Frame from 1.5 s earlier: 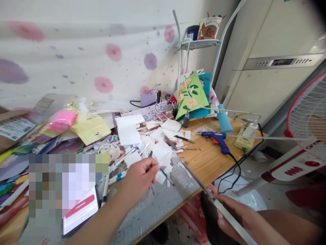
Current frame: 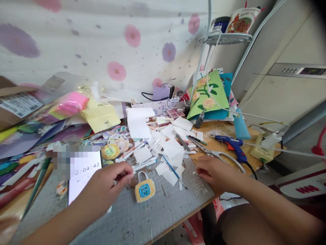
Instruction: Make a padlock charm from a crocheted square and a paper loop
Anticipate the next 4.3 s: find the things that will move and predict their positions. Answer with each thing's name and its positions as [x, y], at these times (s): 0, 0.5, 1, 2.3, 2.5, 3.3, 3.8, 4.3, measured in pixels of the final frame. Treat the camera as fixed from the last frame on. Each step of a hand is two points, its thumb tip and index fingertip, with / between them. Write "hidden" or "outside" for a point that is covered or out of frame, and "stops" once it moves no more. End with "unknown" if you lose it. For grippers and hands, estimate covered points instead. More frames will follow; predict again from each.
yellow and blue crocheted padlock charm: [145, 190] [145, 190] [145, 190] hidden hidden [132, 200] [127, 209] [130, 208]
small white paper strip: [133, 173] [131, 182] hidden [134, 198] [130, 200] [127, 215] [125, 225] [125, 225]
left hand: [134, 175]/[131, 181] [127, 182]/[125, 188] [123, 192]/[125, 200] [128, 208]/[129, 202] [121, 208]/[124, 211] [136, 217]/[131, 212] [115, 212]/[122, 209] [125, 211]/[129, 216]
right hand: [201, 173]/[199, 177] [199, 156]/[191, 157] [189, 162]/[185, 164] [132, 203]/[132, 197] [132, 206]/[127, 204] [127, 217]/[126, 198] [129, 209]/[133, 207] [128, 208]/[130, 212]

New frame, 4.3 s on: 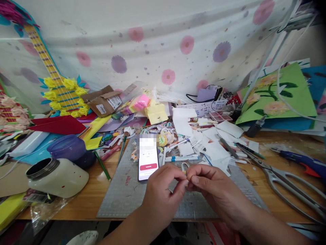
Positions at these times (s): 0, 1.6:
left hand: [183, 179]/[187, 183] outside
right hand: [189, 177]/[189, 181] [191, 189]/[185, 177]

